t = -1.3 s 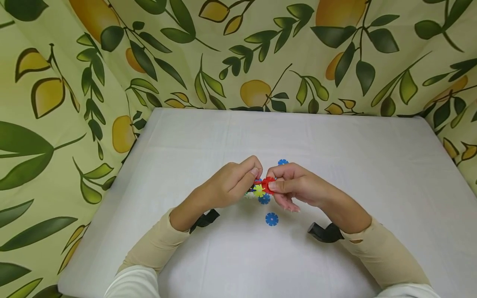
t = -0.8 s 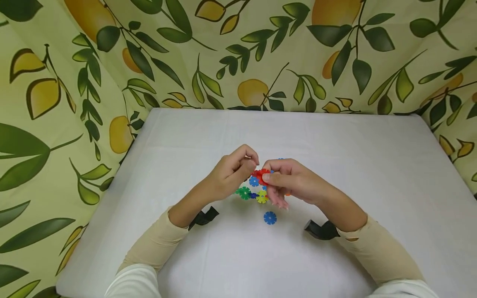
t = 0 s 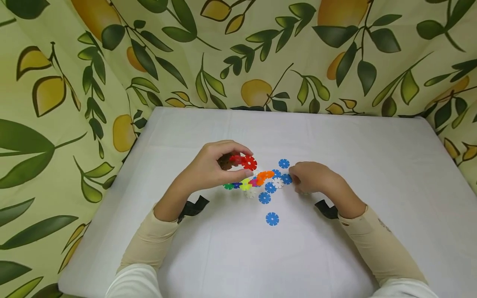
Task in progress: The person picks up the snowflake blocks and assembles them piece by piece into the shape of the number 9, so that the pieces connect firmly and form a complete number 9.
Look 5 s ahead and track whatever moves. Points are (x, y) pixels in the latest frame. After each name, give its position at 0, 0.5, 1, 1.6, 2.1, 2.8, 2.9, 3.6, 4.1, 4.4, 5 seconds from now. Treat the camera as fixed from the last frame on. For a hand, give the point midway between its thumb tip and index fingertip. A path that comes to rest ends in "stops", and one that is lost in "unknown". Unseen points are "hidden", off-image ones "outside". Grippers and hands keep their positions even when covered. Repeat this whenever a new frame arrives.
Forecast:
multicolored snowflake block chain: (244, 180) (247, 181) (251, 183) (254, 190) (255, 198) (252, 192) (253, 189) (252, 192) (253, 193) (239, 185) (244, 183)
red snowflake block: (249, 163) (248, 160) (252, 159) (260, 165) (260, 174) (256, 165) (257, 166) (256, 169) (253, 170) (233, 162) (232, 159)
white snowflake block: hidden hidden (286, 159) (276, 170) (272, 177) (265, 167) (266, 167) (266, 173) (263, 169) (243, 160) (244, 159)
left hand: (253, 166) (252, 164) (255, 162) (263, 169) (267, 182) (262, 171) (262, 170) (266, 175) (262, 174) (248, 167) (249, 163)
right hand: (297, 187) (306, 190) (287, 165) (276, 176) (274, 183) (268, 174) (269, 174) (269, 179) (270, 170) (278, 173) (282, 183)

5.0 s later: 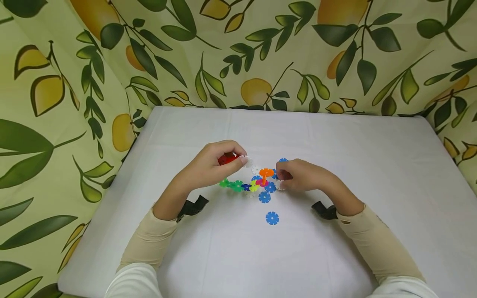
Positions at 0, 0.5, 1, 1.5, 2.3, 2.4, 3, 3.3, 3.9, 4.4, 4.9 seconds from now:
multicolored snowflake block chain: (244, 182) (252, 187) (256, 189) (259, 184) (260, 176) (261, 176) (260, 178) (261, 181) (258, 181) (264, 170) (257, 177)
red snowflake block: (232, 158) (236, 163) (242, 166) (248, 170) (244, 164) (244, 164) (240, 160) (243, 163) (241, 161) (255, 143) (256, 150)
white snowflake block: (244, 158) (250, 158) (256, 161) (263, 168) (251, 146) (251, 146) (252, 152) (254, 155) (252, 155) (265, 138) (266, 150)
white snowflake block: (280, 185) (272, 163) (270, 168) (271, 173) (261, 146) (262, 146) (263, 154) (266, 158) (263, 157) (275, 144) (276, 147)
left hand: (248, 163) (254, 162) (260, 165) (265, 172) (250, 144) (252, 145) (263, 155) (266, 159) (263, 156) (258, 148) (254, 147)
right hand: (282, 183) (277, 158) (275, 164) (276, 168) (278, 152) (279, 152) (280, 152) (281, 156) (274, 155) (288, 142) (272, 157)

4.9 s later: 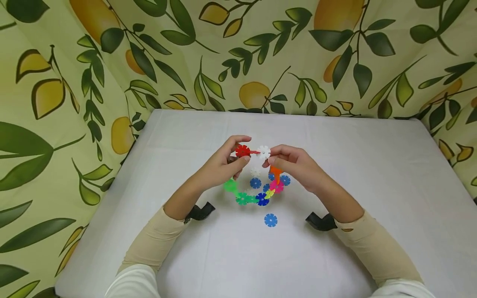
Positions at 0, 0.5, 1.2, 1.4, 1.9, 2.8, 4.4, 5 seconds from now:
multicolored snowflake block chain: (255, 179) (256, 162) (233, 153) (229, 154) (229, 154) (230, 154) (241, 160) (242, 156)
red snowflake block: (254, 152) (262, 139) (221, 132) (217, 135) (217, 135) (223, 135) (230, 146) (225, 139)
white snowflake block: (264, 152) (272, 141) (230, 129) (226, 130) (225, 130) (233, 131) (240, 144) (234, 136)
white snowflake block: (274, 148) (276, 151) (239, 135) (236, 136) (236, 136) (243, 139) (251, 151) (244, 142)
white snowflake block: (248, 193) (248, 193) (248, 193) (248, 193) (248, 193) (260, 205) (269, 159) hidden
left hand: (252, 149) (259, 154) (256, 144) (254, 144) (254, 144) (259, 151) (263, 162) (258, 151)
right hand: (270, 159) (274, 156) (268, 184) (266, 198) (264, 202) (262, 209) (273, 158) unknown

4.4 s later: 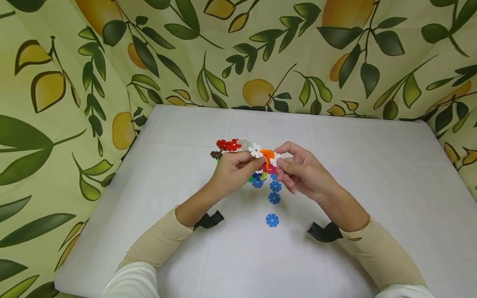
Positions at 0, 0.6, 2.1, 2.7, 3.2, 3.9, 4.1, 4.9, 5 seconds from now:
multicolored snowflake block chain: (244, 159) (246, 155) (237, 156) (238, 157) (232, 153) (238, 158) (239, 159) (253, 158) (254, 156)
red snowflake block: (233, 145) (229, 137) (220, 135) (221, 137) (211, 136) (222, 140) (223, 141) hidden hidden
white snowflake block: (244, 143) (238, 134) (229, 134) (230, 136) (221, 132) (233, 137) stops
white snowflake block: (255, 150) (248, 141) (239, 143) (240, 145) (233, 140) (242, 146) (242, 146) (241, 143) (237, 141)
white snowflake block: (274, 159) hidden (260, 161) (261, 163) (256, 152) (264, 161) (265, 161) (263, 146) (258, 142)
white snowflake block: hidden hidden hidden (275, 184) (276, 160) (273, 166) (273, 166) (275, 147) (269, 140)
left hand: (268, 162) (262, 150) (262, 157) (264, 159) (260, 149) (270, 159) (270, 160) (263, 149) (263, 149)

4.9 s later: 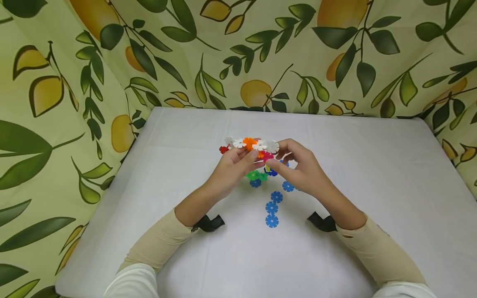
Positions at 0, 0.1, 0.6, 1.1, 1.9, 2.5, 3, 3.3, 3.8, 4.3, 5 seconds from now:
multicolored snowflake block chain: (250, 158) (252, 156) (267, 176) (250, 192) (224, 191) (243, 177) (229, 157) (222, 153) (224, 154) (224, 154) (219, 150)
red snowflake block: hidden hidden hidden hidden hidden hidden (223, 136) (218, 132) (219, 132) (219, 132) (208, 132)
white snowflake block: (230, 142) (228, 139) hidden hidden hidden hidden (232, 134) (227, 131) (228, 131) (228, 131) (216, 128)
white snowflake block: (238, 144) (235, 142) hidden hidden hidden hidden (239, 143) (234, 140) (235, 140) (234, 140) (226, 135)
white snowflake block: (260, 146) (256, 142) (256, 149) hidden hidden hidden (256, 156) (251, 155) (252, 157) (251, 156) (247, 148)
white snowflake block: (272, 147) (266, 140) (259, 140) (246, 157) (251, 181) (266, 161) (264, 158) (258, 158) (259, 161) (258, 160) (256, 152)
blue snowflake block: (255, 181) (255, 181) (255, 181) (255, 181) (255, 181) (255, 181) (255, 181) (255, 181) (257, 189) (262, 199) (269, 158)
left hand: (261, 149) (260, 149) (264, 172) (249, 165) (248, 181) (249, 167) (263, 158) (258, 157) (258, 161) (258, 160) (256, 150)
right hand: (273, 161) (270, 161) (275, 159) (259, 177) (260, 184) (268, 164) (266, 166) (265, 181) (260, 196) (263, 202) (274, 158)

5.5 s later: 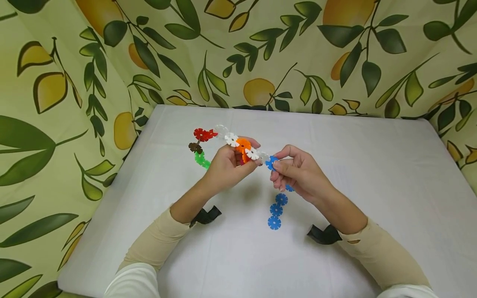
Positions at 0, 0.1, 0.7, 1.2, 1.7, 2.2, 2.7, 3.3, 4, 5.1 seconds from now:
multicolored snowflake block chain: (222, 151) (222, 153) (227, 155) (228, 156) (230, 158) (225, 158) (231, 163) (236, 168) (225, 165) (227, 162)
red snowflake block: (210, 134) (210, 136) (217, 132) (218, 134) (221, 136) (206, 139) (214, 143) (222, 148) (205, 147) (210, 146)
white snowflake block: (221, 131) (222, 132) (225, 129) (226, 131) (230, 132) (213, 133) (220, 137) (228, 143) (210, 141) (217, 140)
white snowflake block: (231, 139) (232, 141) (233, 138) (234, 138) (238, 141) (223, 135) (230, 140) (237, 148) (221, 144) (228, 145)
white snowflake block: (252, 153) (253, 155) (252, 152) (252, 151) (256, 154) (245, 138) (253, 144) (259, 155) (246, 148) (253, 152)
white snowflake block: (263, 157) (263, 157) (261, 157) (260, 158) (265, 159) (254, 139) (262, 147) (268, 159) (257, 148) (263, 152)
blue snowflake block: (272, 163) (271, 163) (268, 166) (268, 166) (271, 167) (264, 143) (274, 151) (276, 166) (276, 166) (267, 164)
left hand: (262, 156) (263, 157) (262, 152) (262, 152) (263, 155) (251, 141) (260, 147) (266, 156) (253, 148) (261, 154)
right hand: (276, 163) (276, 163) (274, 169) (274, 168) (273, 170) (272, 175) (279, 154) (282, 168) (285, 174) (273, 178)

